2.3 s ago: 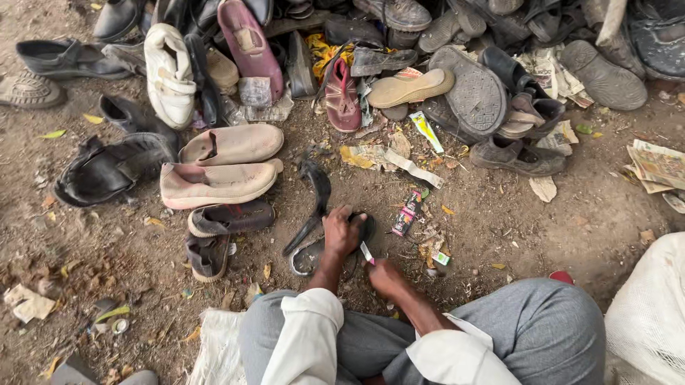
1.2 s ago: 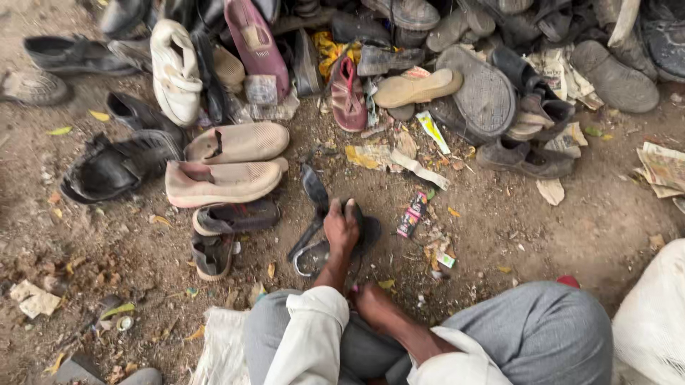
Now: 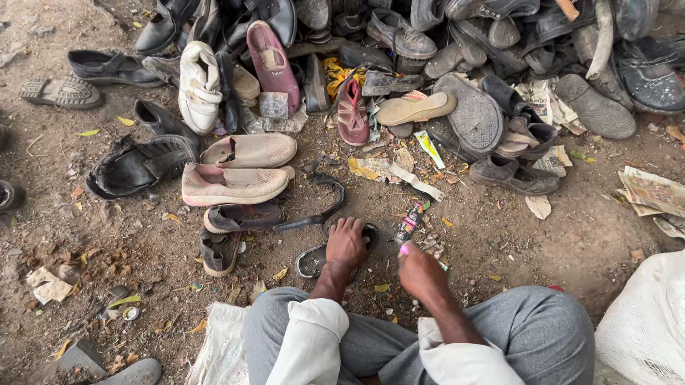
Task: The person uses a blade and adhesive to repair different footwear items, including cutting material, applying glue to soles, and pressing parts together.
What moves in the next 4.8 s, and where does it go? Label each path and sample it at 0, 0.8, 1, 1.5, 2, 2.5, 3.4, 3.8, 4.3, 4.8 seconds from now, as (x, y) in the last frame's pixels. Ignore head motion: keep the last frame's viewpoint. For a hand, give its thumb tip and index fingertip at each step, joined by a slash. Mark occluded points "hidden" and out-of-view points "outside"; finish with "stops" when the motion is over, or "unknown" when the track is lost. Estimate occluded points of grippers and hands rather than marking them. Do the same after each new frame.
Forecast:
pink-handled knife: (405, 247) (406, 242) (396, 243) (391, 240) (400, 238) (386, 245) (372, 232) (368, 244) (373, 261) (381, 240)
black shoe sole with white edging: (326, 255) (347, 241) (347, 241) (345, 238) (175, 147) hidden hidden hidden hidden hidden
black shoe upper strip: (326, 209) (127, 260) hidden hidden hidden hidden hidden hidden hidden hidden
tan sandal with beige sole: (416, 108) (416, 108) (416, 108) (416, 108) (416, 108) (416, 108) (339, 151) (340, 208) (365, 256) (385, 217)
left hand: (367, 239)/(363, 229) (178, 250)/(168, 240) (237, 262)/(230, 252) (340, 261)/(324, 235) (195, 196)/(179, 188) (379, 159)/(374, 144) (327, 150)/(320, 128) (306, 217)/(302, 203) (371, 229)/(359, 217) (374, 233)/(375, 222)
right hand: (402, 256)/(405, 253) (404, 253)/(404, 247) (395, 251)/(397, 246) (393, 248)/(395, 244) (392, 247)/(393, 244) (379, 262)/(382, 251) (374, 257)/(372, 254) (381, 241)/(402, 210) (362, 268)/(367, 253) (384, 225)/(379, 229)

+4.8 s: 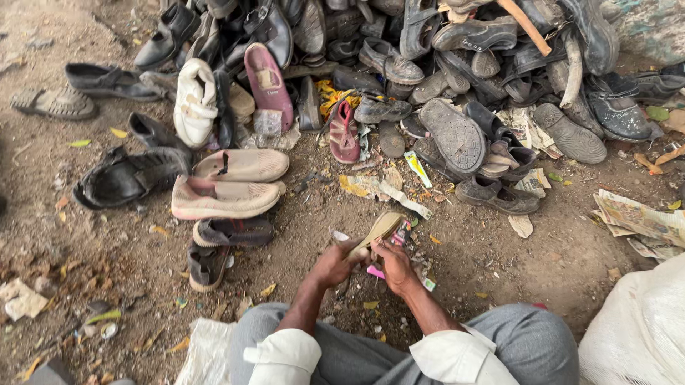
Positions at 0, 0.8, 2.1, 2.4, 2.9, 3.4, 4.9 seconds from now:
pink-handled knife: (375, 272) (375, 272) (375, 272) (375, 272) (372, 270) (388, 261) (365, 246)
tan sandal with beige sole: (375, 235) (363, 222) (325, 233) (319, 234) (324, 235) (315, 233) (352, 240)
left hand: (365, 252)/(365, 240) (356, 237)/(355, 221) (325, 211)/(318, 196) (294, 204)/(310, 203) (293, 202)/(311, 204) (278, 204)/(294, 203) (368, 228)/(344, 214)
right hand: (374, 244)/(368, 248) (368, 227)/(380, 224) (359, 233)/(366, 207) (337, 268)/(338, 249) (386, 277)/(383, 264) (395, 273)/(396, 270) (367, 256)/(365, 255)

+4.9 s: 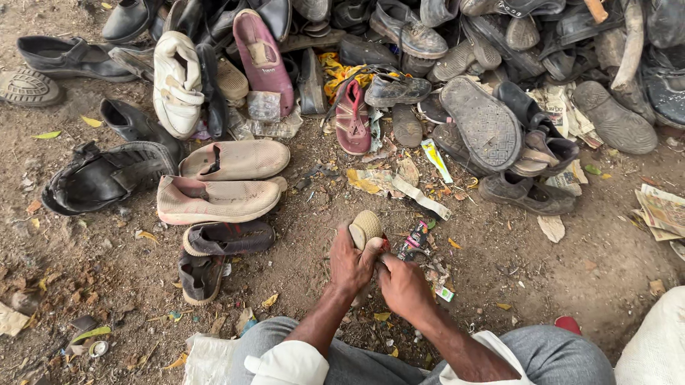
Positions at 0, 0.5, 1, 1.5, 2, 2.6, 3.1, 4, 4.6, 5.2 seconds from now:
pink-handled knife: (380, 260) (384, 259) (389, 262) (384, 264) (405, 287) (397, 245) (442, 260) stops
tan sandal with beige sole: (364, 244) (362, 262) (371, 247) (362, 266) (359, 275) (348, 256) (362, 271) (325, 259) (308, 224) (361, 262)
tan and red sandal upper: hidden hidden hidden hidden hidden hidden hidden (358, 271) (462, 208) outside
left hand: (384, 239)/(356, 219) (376, 235)/(366, 232) (391, 244)/(362, 224) (374, 236)/(366, 231) (374, 240)/(365, 233) (351, 225)/(353, 221) (374, 245)/(379, 235) (297, 205)/(303, 207) (251, 212)/(267, 207) (300, 242)/(322, 242)
right hand: (381, 267)/(378, 264) (383, 267)/(379, 272) (390, 270)/(388, 273) (382, 268)/(385, 277) (383, 270)/(382, 276) (397, 259)/(398, 250) (380, 258)/(377, 228) (368, 266)/(368, 259) (470, 247)/(466, 239) (412, 265)/(414, 244)

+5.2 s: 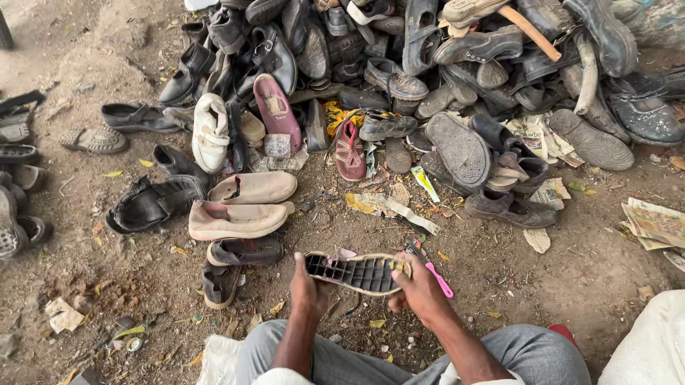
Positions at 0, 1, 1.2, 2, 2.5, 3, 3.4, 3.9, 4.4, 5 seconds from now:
pink-handled knife: (432, 271) (432, 271) (432, 271) (432, 271) (435, 264) (414, 255) (383, 225) (381, 238) (376, 258) (367, 275)
black slide sandal with grey sole: (459, 149) (459, 149) (459, 149) (354, 229) (355, 231) (357, 229) (354, 227) (352, 226) (354, 230) (339, 236)
left hand: (299, 255)/(319, 256) (313, 246)/(314, 253) (351, 248)/(344, 244) (338, 249)/(329, 240) (347, 249)/(331, 231) (373, 233)/(367, 217) (368, 223)/(364, 218) (362, 220)/(359, 217) (354, 219)/(352, 218) (349, 239)/(331, 217)
right hand: (397, 273)/(401, 256) (392, 263)/(396, 261) (426, 238)/(429, 237) (363, 281)/(365, 267) (441, 285)/(446, 285) (423, 277)/(422, 270) (392, 241)/(393, 243) (390, 252)/(391, 249) (378, 269)/(378, 264) (375, 281)/(376, 281)

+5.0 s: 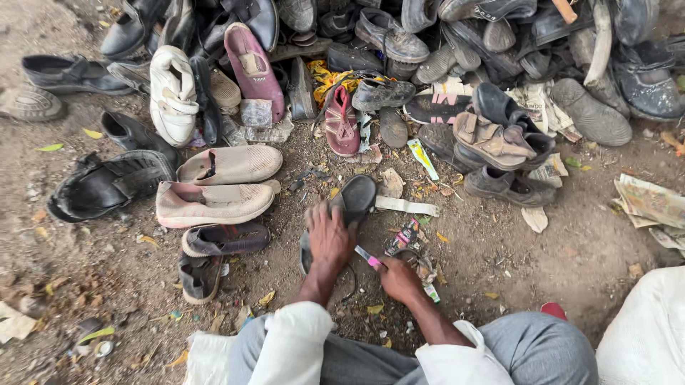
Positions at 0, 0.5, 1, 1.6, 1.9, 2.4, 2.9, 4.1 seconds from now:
pink-handled knife: (370, 259) (364, 254) (366, 264) (360, 288) (364, 260) (360, 266) (358, 266) (380, 258)
black slide sandal with grey sole: (342, 219) (353, 222) (356, 222) (359, 239) (355, 233) (358, 233) (356, 231) (352, 244)
left hand: (354, 224)/(335, 200) (343, 243)/(345, 231) (340, 229)/(339, 226) (334, 226)/(333, 225) (345, 247)/(325, 233) (342, 267)/(336, 261) (348, 263)/(345, 259) (292, 228)/(296, 227)
right hand: (379, 265)/(379, 264) (371, 260)/(373, 262) (371, 272)/(373, 273) (365, 298)/(364, 300) (372, 272)/(373, 273) (367, 275)/(369, 278) (361, 273)/(363, 277) (387, 275)/(389, 278)

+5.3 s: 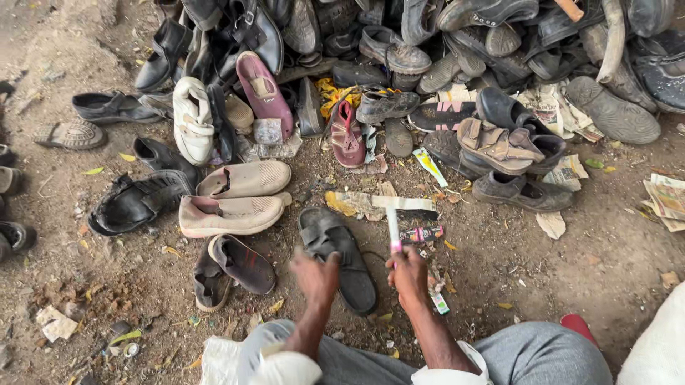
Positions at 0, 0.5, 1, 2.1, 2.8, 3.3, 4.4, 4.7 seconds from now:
pink-handled knife: (394, 235) (377, 257) (372, 242) (376, 277) (365, 260) (373, 281) (398, 283) (392, 264)
black sandal straps: hidden hidden hidden hidden hidden hidden (326, 225) (237, 260)
left hand: (338, 252)/(318, 253) (362, 240)/(347, 225) (355, 237)/(350, 232) (341, 231)/(334, 233) (346, 243)/(337, 223) (341, 242)/(340, 224) (324, 231)/(320, 218) (240, 259)/(218, 245)
right hand: (396, 251)/(392, 253) (376, 274)/(373, 274) (377, 247)/(378, 246) (383, 287)/(384, 281) (367, 260)/(371, 262) (380, 284)/(382, 288) (408, 293)/(411, 288) (403, 278)/(405, 278)

